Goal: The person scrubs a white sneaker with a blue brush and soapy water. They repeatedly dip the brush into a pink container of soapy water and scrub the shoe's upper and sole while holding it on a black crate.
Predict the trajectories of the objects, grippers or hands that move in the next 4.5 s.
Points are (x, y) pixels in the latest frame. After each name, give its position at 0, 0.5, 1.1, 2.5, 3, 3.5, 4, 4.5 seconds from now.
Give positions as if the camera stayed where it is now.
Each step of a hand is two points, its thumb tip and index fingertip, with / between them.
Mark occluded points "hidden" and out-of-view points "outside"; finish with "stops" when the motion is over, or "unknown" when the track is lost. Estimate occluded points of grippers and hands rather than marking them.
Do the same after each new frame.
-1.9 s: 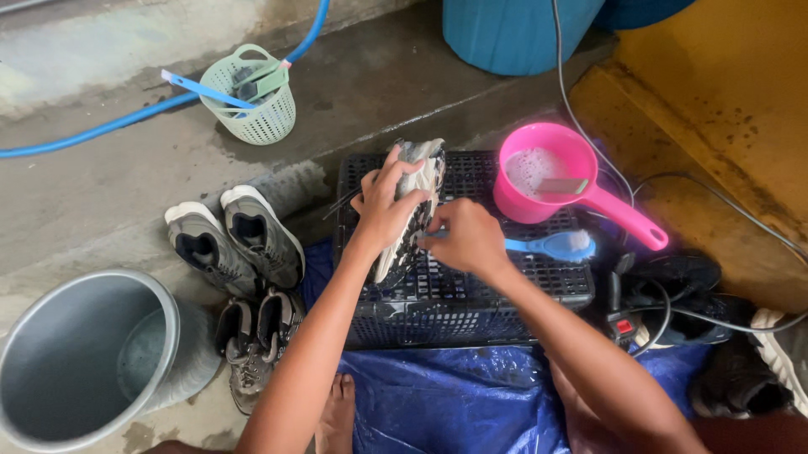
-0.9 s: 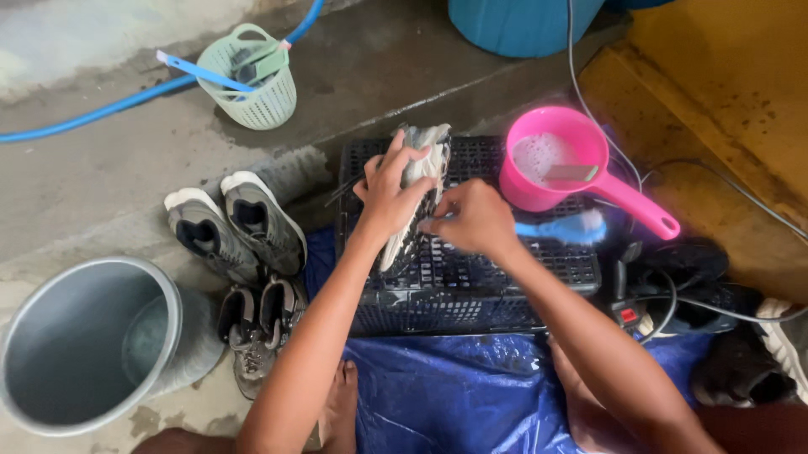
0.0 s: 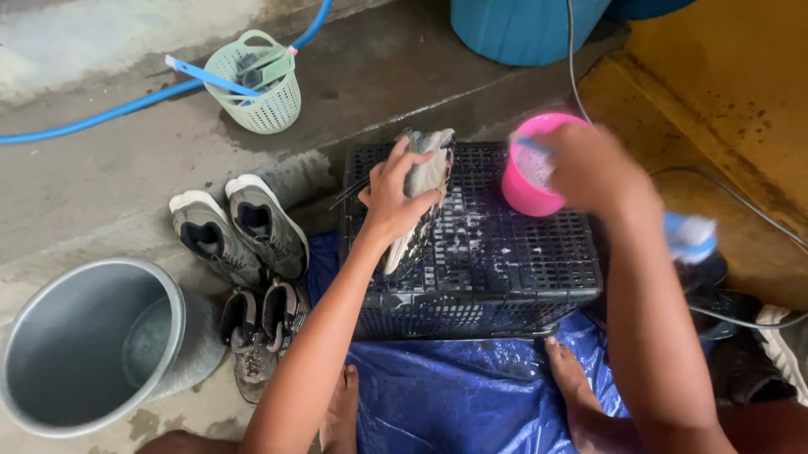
blue double-ended scrub brush: (612, 193) (619, 185) (522, 223) (519, 216) (513, 222) (514, 229) (514, 234) (505, 234)
left hand: (437, 192)/(432, 158) (432, 188)/(424, 166) (433, 195)/(421, 173) (422, 197)/(417, 174) stops
right hand: (553, 178)/(530, 145) (532, 174)/(528, 160) (440, 225)/(449, 215) (438, 224)/(446, 215) (430, 238)/(435, 226) (434, 238)/(438, 228) (436, 240)/(436, 230) (429, 252)/(428, 243)

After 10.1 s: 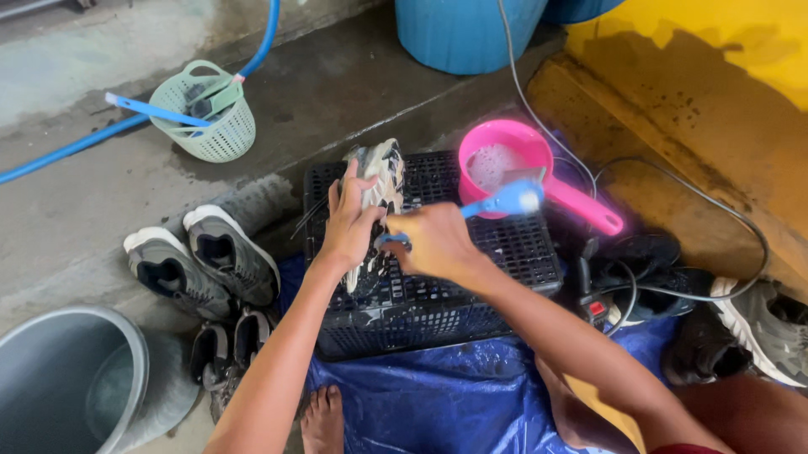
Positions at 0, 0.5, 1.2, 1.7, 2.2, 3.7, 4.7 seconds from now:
blue double-ended scrub brush: (463, 212) (462, 217) (471, 205) (560, 157) (560, 174) (471, 230) (474, 234)
left hand: (380, 210)/(377, 189) (381, 210)/(378, 186) (386, 210)/(382, 189) (384, 211)/(379, 188) (382, 210)/(377, 181) (385, 212)/(379, 174) (387, 213)/(382, 171)
right hand: (386, 250)/(401, 239) (389, 253)/(402, 244) (406, 245)/(406, 239) (487, 155)/(475, 151) (473, 162)/(482, 157) (389, 248)/(404, 240) (394, 242)/(404, 239)

